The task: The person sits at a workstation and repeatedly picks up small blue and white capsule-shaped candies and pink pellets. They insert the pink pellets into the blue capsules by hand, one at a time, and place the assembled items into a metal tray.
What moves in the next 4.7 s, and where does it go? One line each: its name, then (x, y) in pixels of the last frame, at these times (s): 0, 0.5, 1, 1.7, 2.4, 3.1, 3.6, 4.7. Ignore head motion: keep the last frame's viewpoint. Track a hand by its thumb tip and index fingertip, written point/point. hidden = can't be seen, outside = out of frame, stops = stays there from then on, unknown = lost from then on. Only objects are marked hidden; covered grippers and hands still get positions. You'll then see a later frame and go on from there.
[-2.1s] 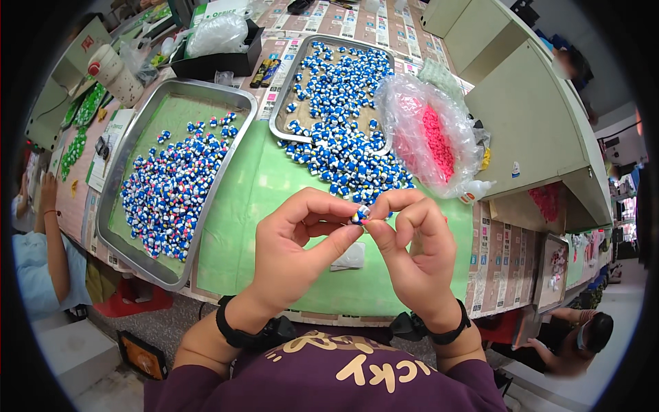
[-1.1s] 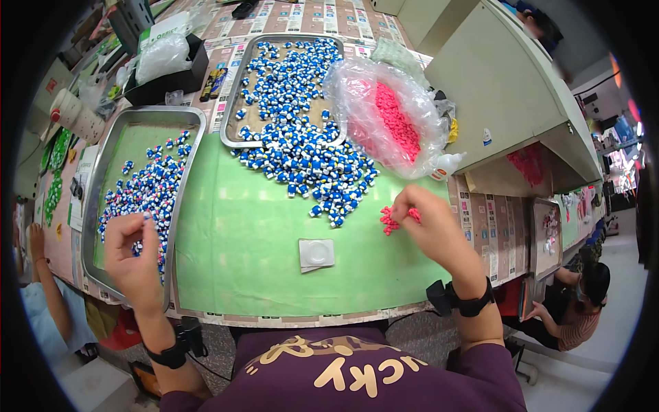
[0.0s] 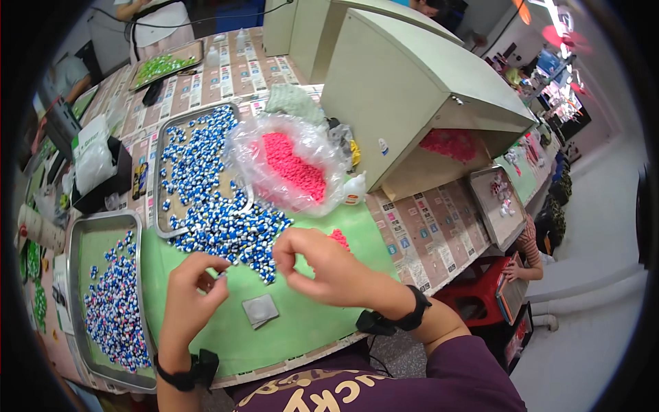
small pink pellet: hidden hidden (256, 290) (249, 301) hidden hidden hidden hidden
left hand: (224, 280)/(225, 267) (230, 297)/(239, 293) (231, 294)/(236, 284) (213, 296)/(209, 275) (236, 297)/(223, 284) (125, 305)/(115, 295) (232, 266)/(226, 257) (248, 308)/(255, 302)
right hand: (287, 274)/(286, 265) (247, 305)/(247, 307) (273, 292)/(268, 291) (257, 297)/(264, 291) (235, 286)/(253, 278) (316, 246)/(316, 245) (313, 248)/(309, 249) (262, 307)/(272, 307)

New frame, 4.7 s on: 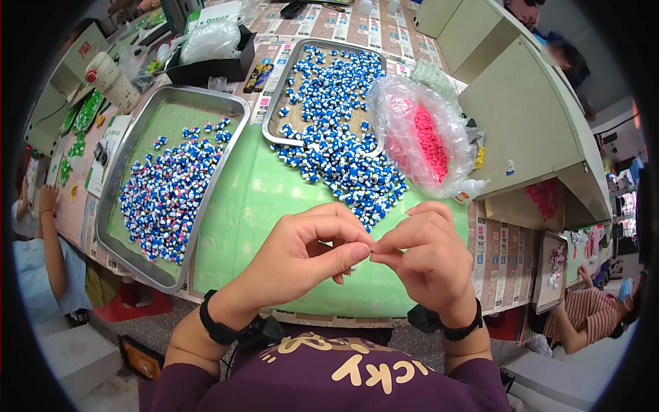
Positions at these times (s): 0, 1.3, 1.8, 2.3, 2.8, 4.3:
blue and white capsule: hidden (303, 218) (353, 217) (356, 226) (146, 206) hidden
small pink pellet: (372, 250) hidden (360, 224) hidden hidden hidden
left hand: (362, 250)/(371, 247) (304, 226)/(306, 207) (344, 232)/(342, 207) (347, 243)/(347, 226) (151, 209)/(145, 200) (367, 237)/(374, 232)
right hand: (375, 255)/(398, 259) (368, 248)/(368, 248) (367, 225)/(392, 236) (359, 233)/(394, 229) (420, 233)/(421, 233) (383, 236)/(400, 242)

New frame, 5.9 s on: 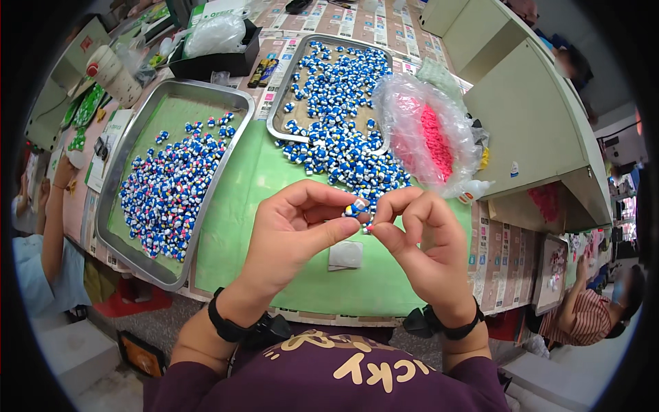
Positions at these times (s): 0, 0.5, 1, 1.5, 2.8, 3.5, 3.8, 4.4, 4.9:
blue and white capsule: (356, 208) (363, 220) (165, 200) hidden hidden hidden hidden hidden hidden
blue and white capsule: hidden hidden hidden hidden hidden (324, 199) (325, 208) (360, 213) (181, 200)
small pink pellet: hidden hidden hidden hidden (379, 254) hidden hidden (364, 217) hidden
left hand: (350, 225)/(347, 199) (360, 237)/(358, 220) (167, 202)/(161, 201) (242, 191)/(242, 179) (363, 251)/(363, 242) (326, 205)/(328, 192) (324, 216)/(331, 191) (356, 230)/(355, 208) (182, 208)/(176, 203)
right hand: (376, 231)/(405, 236) (369, 230)/(399, 234) (432, 233)/(438, 232) (418, 234)/(417, 235) (387, 253)/(409, 251) (374, 246)/(370, 248) (374, 245)/(377, 244) (368, 221)/(399, 224) (427, 227)/(441, 226)

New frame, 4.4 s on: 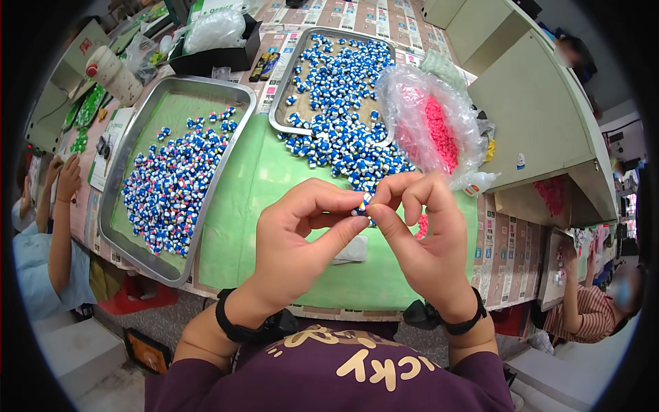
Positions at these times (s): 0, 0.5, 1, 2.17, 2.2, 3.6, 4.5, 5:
blue and white capsule: (364, 205) (183, 196) hidden hidden hidden hidden hidden hidden
blue and white capsule: hidden hidden hidden hidden hidden (324, 204) (364, 202) (150, 199)
left hand: (360, 223)/(357, 200) (184, 204)/(178, 199) (280, 199)/(285, 182) (369, 222)/(377, 224) (369, 224)/(376, 226) (322, 217)/(334, 192) (357, 219)/(362, 192) (152, 206)/(149, 192)
right hand: (372, 212)/(403, 216) (433, 219)/(447, 218) (423, 231)/(421, 234) (381, 236)/(391, 237) (382, 237)/(391, 238) (378, 238)/(385, 237) (370, 211)/(400, 216) (438, 239)/(440, 236)

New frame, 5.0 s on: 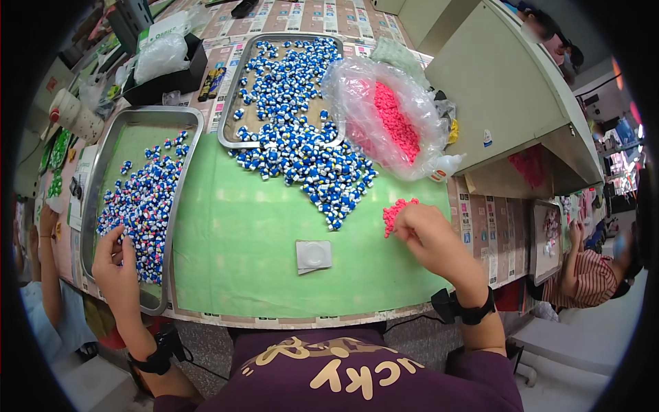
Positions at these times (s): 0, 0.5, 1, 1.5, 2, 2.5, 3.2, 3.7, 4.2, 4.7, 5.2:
blue and white capsule: hidden hidden hidden hidden hidden (291, 225) (294, 214) (304, 214) (129, 235) hidden hidden
small pink pellet: hidden hidden hidden hidden (326, 241) (323, 241) (312, 235) hidden hidden hidden hidden
left hand: (125, 240)/(121, 227) (289, 214)/(298, 198) (316, 211)/(315, 200) (304, 195)/(309, 187) (318, 241)/(326, 237) (297, 238)/(306, 215) (285, 229)/(285, 204) (305, 237)/(295, 217) (134, 238)/(127, 235) (220, 207)/(219, 195) (295, 196)/(295, 184)
right hand: (407, 233)/(409, 229) (395, 236)/(394, 237) (383, 241)/(377, 241) (364, 234)/(374, 234) (333, 245)/(351, 249) (340, 244)/(345, 243) (321, 237)/(350, 236) (310, 226)/(346, 226) (402, 212)/(407, 207) (392, 204)/(392, 206) (393, 204)/(392, 205)

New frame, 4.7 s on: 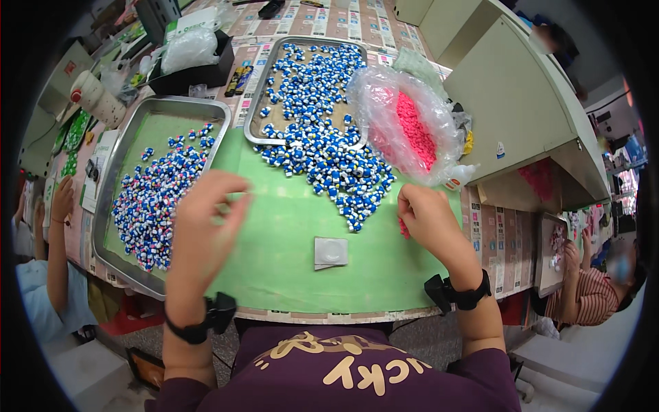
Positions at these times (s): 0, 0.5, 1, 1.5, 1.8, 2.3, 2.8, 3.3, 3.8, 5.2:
blue and white capsule: hidden hidden hidden hidden hidden (283, 217) (324, 202) (334, 214) (160, 213) hidden
small pink pellet: hidden hidden (368, 231) (354, 225) (349, 230) (345, 227) (341, 223) hidden hidden hidden
left hand: (242, 200)/(241, 187) (313, 195)/(315, 183) (352, 233)/(364, 230) (346, 232)/(347, 222) (333, 228)/(338, 214) (275, 209)/(288, 199) (313, 209)/(318, 192) (335, 231)/(328, 217) (162, 219)/(153, 219) (311, 204)/(316, 200)
right hand: (407, 208)/(406, 211) (407, 209)/(407, 209) (372, 235)/(399, 235) (360, 232)/(390, 234) (355, 230)/(382, 230) (353, 244)/(344, 244) (349, 221)/(384, 222) (344, 222)/(379, 219) (418, 214)/(430, 211) (377, 229)/(392, 231)

